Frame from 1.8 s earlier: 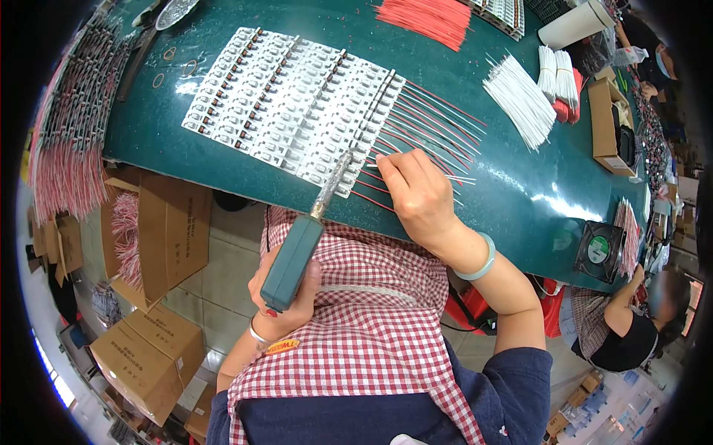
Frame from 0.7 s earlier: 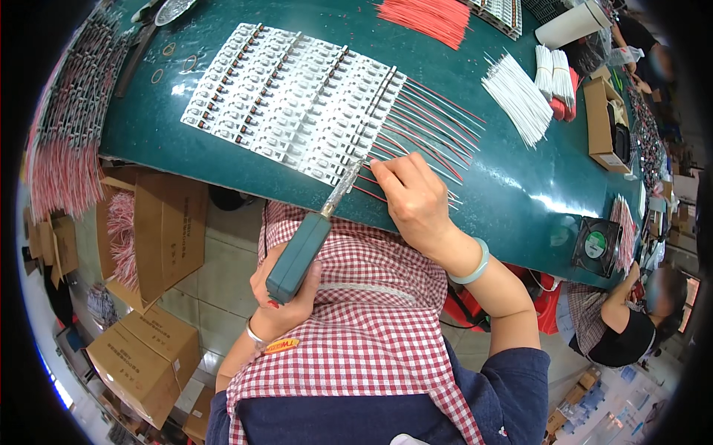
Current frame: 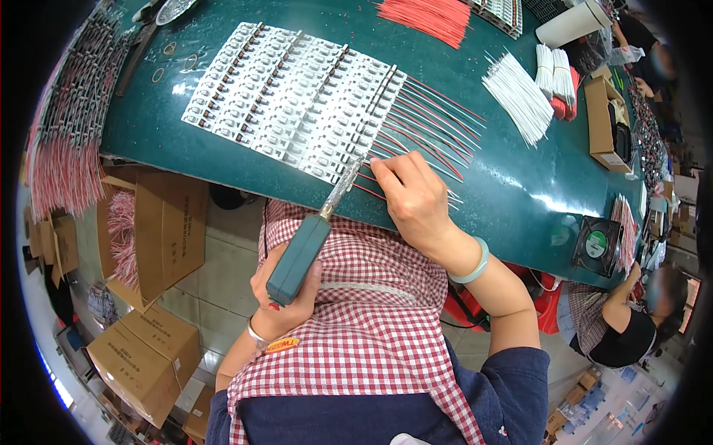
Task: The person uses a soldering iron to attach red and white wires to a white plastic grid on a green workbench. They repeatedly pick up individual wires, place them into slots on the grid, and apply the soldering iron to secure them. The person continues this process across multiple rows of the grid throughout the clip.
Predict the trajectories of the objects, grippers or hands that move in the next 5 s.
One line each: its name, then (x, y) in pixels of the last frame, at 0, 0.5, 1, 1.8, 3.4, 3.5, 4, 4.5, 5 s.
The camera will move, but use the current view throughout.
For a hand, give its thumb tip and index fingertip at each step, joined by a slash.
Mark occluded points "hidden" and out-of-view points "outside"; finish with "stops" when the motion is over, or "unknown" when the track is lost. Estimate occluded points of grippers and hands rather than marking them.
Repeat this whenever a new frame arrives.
green soldering gun: (304, 245) (298, 252) (303, 246) (299, 249) (292, 257) (287, 259) (253, 233) (269, 218) (272, 210)
small bunch of white wires: (414, 182) (414, 182) (415, 182) (415, 184) (409, 196) stops
left hand: (317, 265)/(307, 251) (312, 269)/(303, 254) (316, 267)/(304, 250) (313, 267)/(303, 252) (308, 275)/(299, 263) (303, 277)/(294, 263) (278, 254)/(264, 226) (291, 242)/(282, 236) (292, 237)/(285, 224)
right hand: (387, 177)/(377, 161) (386, 179)/(377, 162) (386, 178)/(373, 164) (385, 179)/(375, 165) (378, 181)/(372, 173) (377, 181)/(371, 174) (469, 127)/(468, 119) (501, 99)/(503, 99) (522, 101)/(516, 96)

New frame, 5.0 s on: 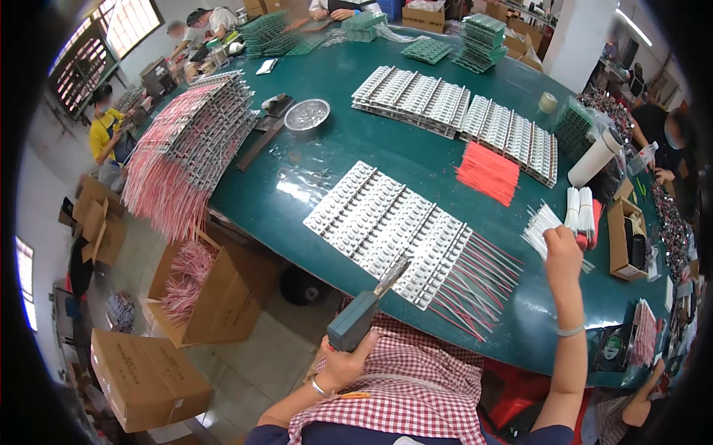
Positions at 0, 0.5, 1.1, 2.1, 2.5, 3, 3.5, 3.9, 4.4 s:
green soldering gun: (361, 311) (343, 316) (363, 345) (369, 353) (359, 353) (366, 355) (361, 357) (354, 356) (365, 354)
small bunch of white wires: (560, 240) (537, 279) (459, 321) (457, 321) (458, 321) (455, 324) (454, 324) (455, 325) hidden
left hand: (372, 334)/(368, 324) (361, 342)/(352, 321) (371, 365)/(366, 353) (378, 366)/(371, 356) (366, 368)/(362, 357) (372, 369)/(368, 360) (369, 370)/(364, 362) (363, 373)/(357, 360) (369, 369)/(367, 360)
right hand: (552, 243)/(548, 239) (519, 272)/(514, 270) (444, 315)/(441, 305) (441, 318)/(438, 306) (442, 315)/(440, 305) (439, 322)/(435, 311) stops

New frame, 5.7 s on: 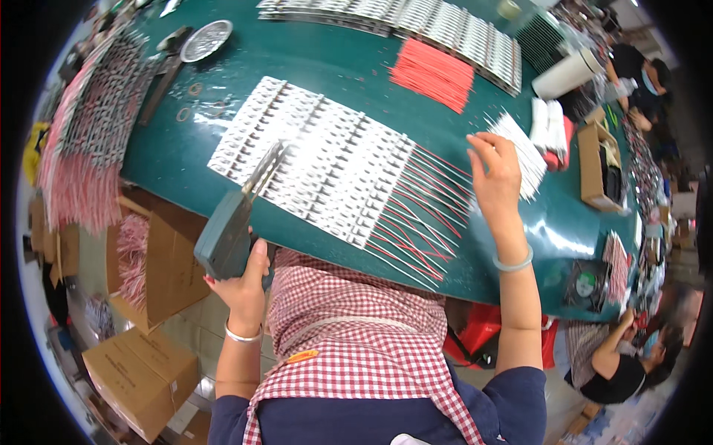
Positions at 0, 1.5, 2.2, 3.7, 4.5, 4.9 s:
green soldering gun: (232, 225) (174, 173) (206, 176) (327, 179) (312, 183) (317, 185)
small bunch of red wires: hidden (428, 63) (419, 91) (416, 137) (413, 141) (413, 143)
left hand: (260, 243)/(241, 225) (199, 183)/(194, 174) (229, 198)/(213, 170) (334, 204)/(326, 190) (326, 207)/(315, 191) (327, 208)/(318, 195)
right hand: (473, 152)/(472, 138) (425, 58)/(428, 58) (419, 115)/(414, 111) (394, 146)/(387, 128) (392, 150)/(386, 132) (392, 153)/(386, 134)

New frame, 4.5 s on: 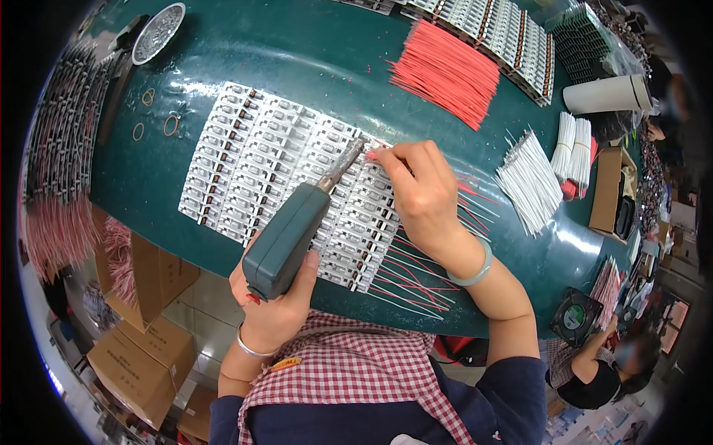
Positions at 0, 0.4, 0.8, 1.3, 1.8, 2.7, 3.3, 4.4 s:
green soldering gun: (294, 228) (301, 228) (306, 230) (297, 231) (297, 228) (284, 238) (300, 238) (292, 250)
small bunch of red wires: (419, 166) (419, 168) (419, 169) (418, 169) (418, 171) (413, 177) (412, 179) (410, 190)
left hand: (312, 256)/(299, 239) (313, 255)/(302, 242) (315, 257)/(305, 243) (312, 257)/(300, 242) (312, 256)/(297, 241) (304, 274)/(290, 248) (318, 272)/(307, 257) (312, 282)/(303, 269)
right hand: (392, 174)/(387, 153) (392, 176)/(386, 154) (390, 176)/(385, 155) (390, 175)/(385, 155) (389, 174)/(384, 154) (387, 183)/(381, 164) (388, 185)/(382, 163) (386, 196)/(379, 175)

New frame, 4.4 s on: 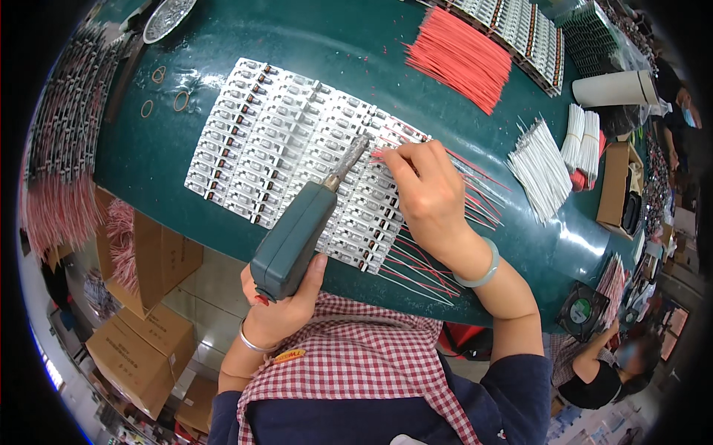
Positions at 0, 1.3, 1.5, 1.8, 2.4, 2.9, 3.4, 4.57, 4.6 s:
green soldering gun: (301, 228) (289, 239) (297, 241) (304, 241) (288, 246) (294, 251) (302, 252) (296, 260) (297, 261)
small bunch of red wires: (423, 170) (419, 182) (419, 182) (419, 182) (418, 182) (416, 193) (416, 194) (412, 203) (412, 203)
left hand: (321, 262)/(312, 248) (314, 274)/(305, 261) (318, 273)/(307, 261) (318, 271)/(310, 258) (310, 277)/(304, 265) (313, 279)/(304, 268) (315, 281)/(307, 268) (310, 290)/(302, 278) (311, 290)/(303, 278)
right hand: (399, 176)/(393, 154) (392, 186)/(385, 164) (392, 185)/(385, 164) (391, 185)/(385, 163) (389, 183)/(384, 162) (388, 196)/(381, 175) (390, 197)/(383, 176) (385, 195)/(374, 182) (385, 195)/(374, 182)

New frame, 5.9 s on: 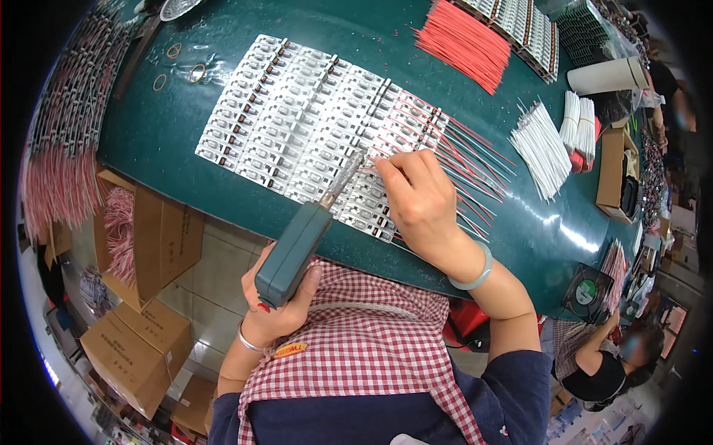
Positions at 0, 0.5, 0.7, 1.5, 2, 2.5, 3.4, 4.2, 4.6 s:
green soldering gun: (300, 241) (298, 247) (290, 252) (295, 251) (298, 253) (270, 251) (264, 245) (273, 251) (278, 258)
small bunch of red wires: (419, 185) (417, 185) (416, 187) (412, 199) (414, 200) (400, 193) (400, 193) hidden hidden
small bunch of red wires: hidden hidden hidden hidden hidden hidden (479, 53) (411, 192) (401, 202)
left hand: (314, 272)/(308, 259) (313, 278)/(306, 261) (310, 282)/(301, 265) (309, 282)/(302, 268) (310, 281)/(303, 263) (294, 276)/(285, 246) (292, 271)/(278, 241) (294, 284)/(279, 250) (301, 287)/(291, 270)
right hand: (390, 185)/(383, 162) (392, 181)/(382, 161) (392, 184)/(384, 162) (384, 182)/(380, 171) (385, 185)/(382, 174) (406, 157)/(405, 152) (463, 51)/(457, 41) (400, 185)/(383, 171) (388, 202)/(376, 185)

